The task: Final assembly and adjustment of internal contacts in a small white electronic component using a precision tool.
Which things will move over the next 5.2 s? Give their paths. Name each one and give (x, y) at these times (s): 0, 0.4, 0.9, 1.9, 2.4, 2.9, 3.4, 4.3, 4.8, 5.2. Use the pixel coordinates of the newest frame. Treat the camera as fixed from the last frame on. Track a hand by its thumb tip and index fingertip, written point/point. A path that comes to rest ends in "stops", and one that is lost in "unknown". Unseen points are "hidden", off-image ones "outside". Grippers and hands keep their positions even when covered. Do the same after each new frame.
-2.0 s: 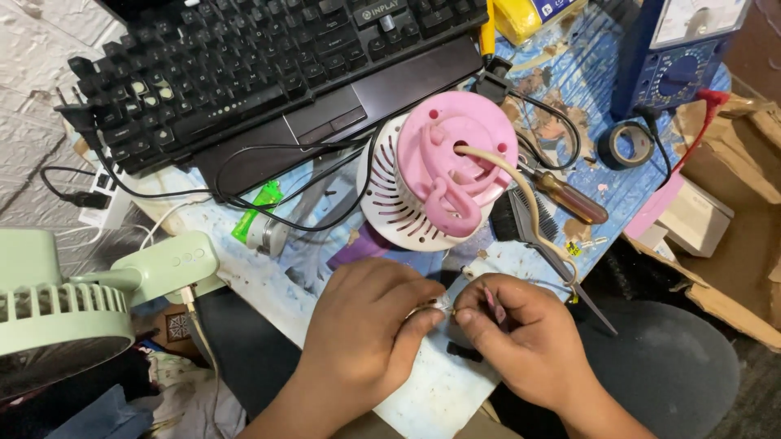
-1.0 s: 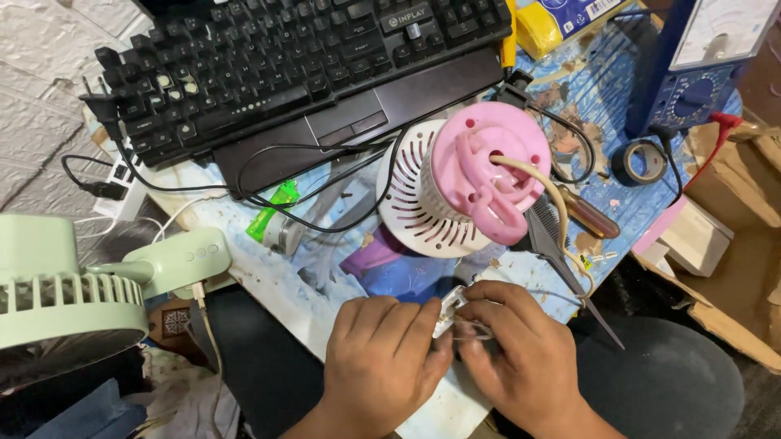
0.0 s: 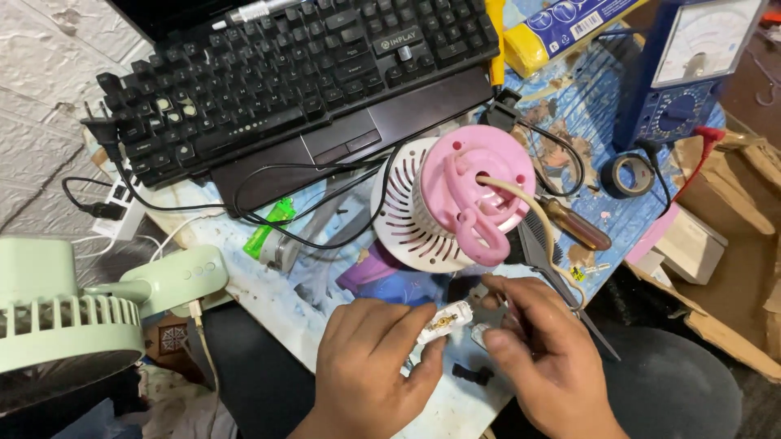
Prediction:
small white switch housing with brass contacts: (444, 322) (447, 334) (442, 329) (437, 317) (440, 318) (438, 316) (431, 316) (432, 312) (431, 310) (435, 320)
pink-handled tweezers: (514, 317) (511, 320) (545, 375) (525, 369) (516, 365) (511, 362) (504, 361) (506, 352) (501, 359) (512, 369)
left hand: (438, 334)/(434, 310) (455, 346)/(444, 307) (456, 335)/(447, 310) (443, 323)/(440, 297) (443, 326)/(443, 299) (442, 326)/(441, 295) (432, 320)/(441, 300) (436, 321)/(435, 296) (431, 326)/(434, 293) (413, 308)/(431, 300)
right hand: (490, 332)/(487, 282) (482, 327)/(475, 305) (543, 340)/(523, 333) (484, 352)/(475, 342) (476, 350)/(466, 337) (475, 346)/(460, 337) (467, 347)/(454, 336) (469, 338)/(457, 328) (463, 343)/(450, 330) (473, 352)/(459, 338)

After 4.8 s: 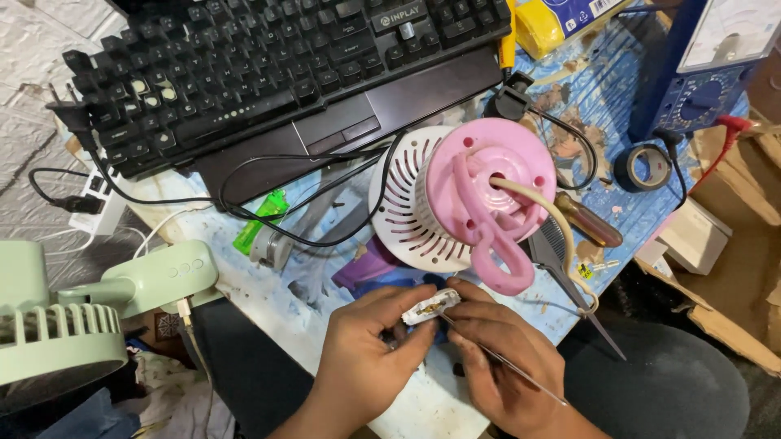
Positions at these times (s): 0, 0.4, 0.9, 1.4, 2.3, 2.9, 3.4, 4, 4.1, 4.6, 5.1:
small white switch housing with brass contacts: (431, 307) (434, 317) (443, 327) (441, 326) (447, 321) (452, 322) (452, 327) (455, 329) (456, 328) (455, 328) (458, 335)
pink-handled tweezers: (504, 361) (516, 374) (535, 383) (535, 376) (538, 385) (547, 387) (550, 390) (558, 392) (557, 389) (556, 391) (568, 397)
left hand: (430, 323)/(434, 288) (412, 303)/(430, 293) (424, 317)/(440, 307) (427, 314)/(436, 302) (434, 313)/(438, 304) (432, 322)/(439, 302) (433, 324)/(438, 307) (436, 326)/(439, 308) (437, 328)/(439, 308) (437, 327)/(440, 304) (441, 327)/(446, 302)
right hand: (464, 343)/(451, 330) (475, 355)/(460, 340) (489, 366)/(474, 357) (485, 364)/(479, 348) (488, 364)/(484, 352) (500, 370)/(495, 353) (500, 370)/(495, 357) (501, 371)/(495, 360) (504, 372)/(497, 357) (503, 371)/(496, 360) (518, 379)/(500, 365)

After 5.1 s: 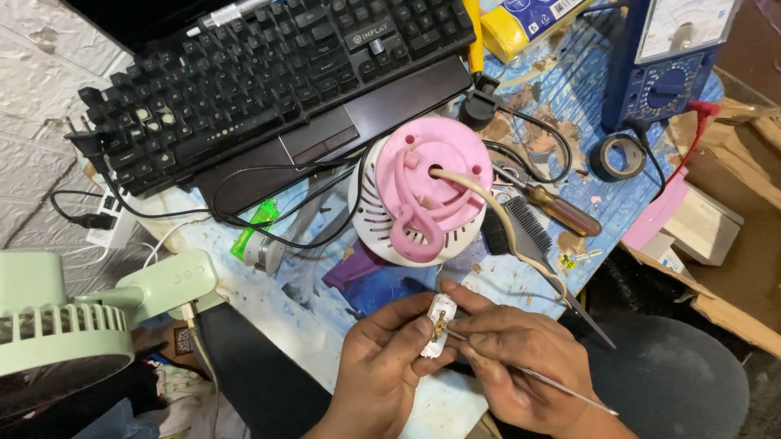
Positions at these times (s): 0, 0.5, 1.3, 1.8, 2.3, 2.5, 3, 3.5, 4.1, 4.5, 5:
pink-handled tweezers: (531, 373) (538, 364) (535, 364) (534, 383) (521, 376) (512, 380) (500, 382) (505, 370) (508, 305) (500, 298) (497, 302)
left hand: (428, 321)/(434, 299) (427, 323)/(433, 306) (427, 326)/(432, 306) (427, 330)/(432, 307) (437, 343)/(430, 305) (433, 333)/(429, 306) (427, 324)/(431, 300) (423, 329)/(427, 293) (426, 334)/(434, 301) (430, 342)/(438, 314) (421, 342)/(434, 311)
right hand: (483, 358)/(469, 347) (482, 351)/(471, 347) (482, 353)/(470, 345) (478, 359)/(477, 357) (468, 353)/(467, 347) (460, 354)/(459, 345) (451, 360)/(453, 349) (452, 357)/(450, 344) (458, 318)/(465, 315) (458, 319)/(473, 310) (452, 321)/(471, 315)

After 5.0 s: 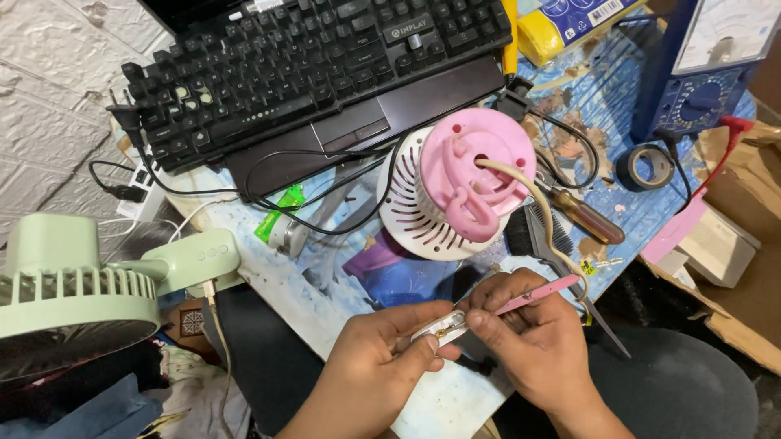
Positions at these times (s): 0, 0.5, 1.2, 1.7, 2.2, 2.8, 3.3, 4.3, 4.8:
small white switch housing with brass contacts: (442, 329) (438, 324) (441, 326) (443, 323) (437, 320) (443, 315) stops
left hand: (437, 336)/(450, 307) (433, 324)/(450, 303) (440, 331)/(453, 303) (439, 342)/(458, 297) (425, 337)/(456, 296) (436, 328)/(466, 289) (446, 325)/(459, 283) (442, 316)/(457, 274) (446, 318)/(458, 278)
right hand: (472, 317)/(491, 312) (474, 314)/(490, 308) (473, 316)/(495, 312) (474, 312)/(494, 308) (469, 308)/(489, 305) (475, 305)/(496, 303) (472, 300)/(492, 298) (479, 299)/(491, 297) (472, 300)/(491, 298)

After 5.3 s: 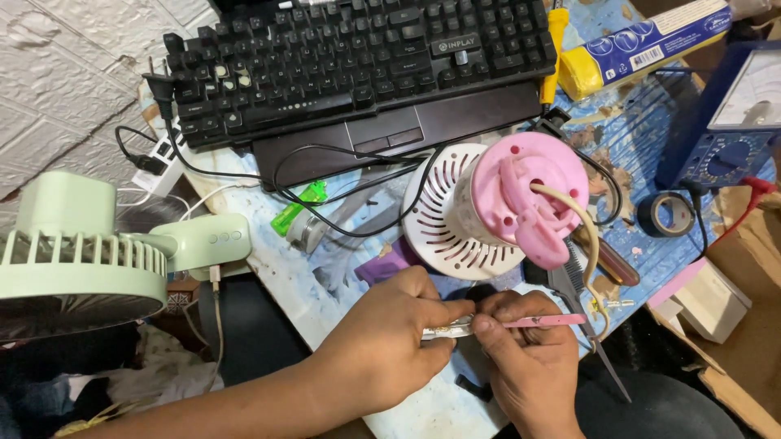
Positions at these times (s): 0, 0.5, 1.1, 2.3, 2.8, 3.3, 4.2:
small white switch housing with brass contacts: (449, 328) (450, 327) (457, 319) (460, 319) (461, 318) (461, 318) (475, 319)
pink-handled tweezers: (520, 322) (520, 323) (523, 321) (527, 323) (531, 328) (533, 329) (549, 327)
left hand: (450, 340)/(470, 301) (450, 338)/(476, 301) (450, 335)/(475, 300) (462, 337)/(470, 310) (466, 335)/(470, 308) (469, 333)/(469, 304) (451, 331)/(481, 305)
right hand: (477, 322)/(500, 322) (478, 322)/(501, 323) (482, 317)/(503, 319) (480, 320)/(505, 322) (483, 324)/(504, 325) (484, 321)/(504, 326) (498, 320)/(519, 322)

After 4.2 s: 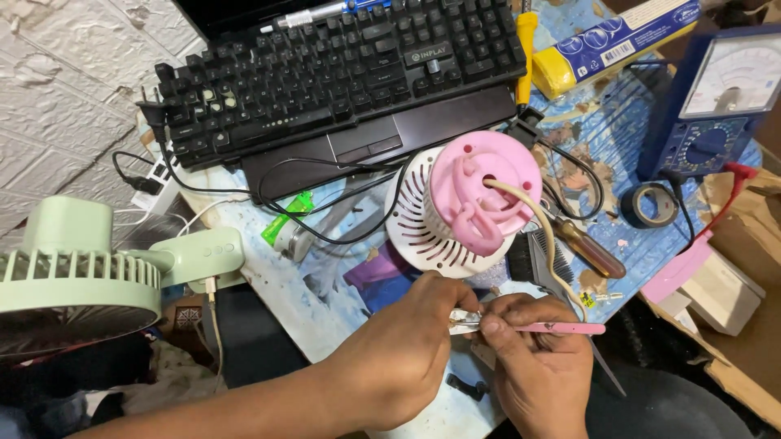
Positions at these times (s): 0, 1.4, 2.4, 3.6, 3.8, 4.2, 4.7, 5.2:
left hand: (440, 335)/(470, 308) (455, 340)/(465, 310) (456, 338)/(464, 311) (432, 334)/(467, 308) (427, 342)/(463, 312) (437, 348)/(460, 319) (442, 345)/(463, 319) (448, 343)/(462, 320)
right hand: (487, 322)/(508, 323) (485, 326)/(506, 326) (480, 328)/(504, 329) (481, 329)/(505, 326) (477, 329)/(502, 329) (472, 333)/(495, 334) stops

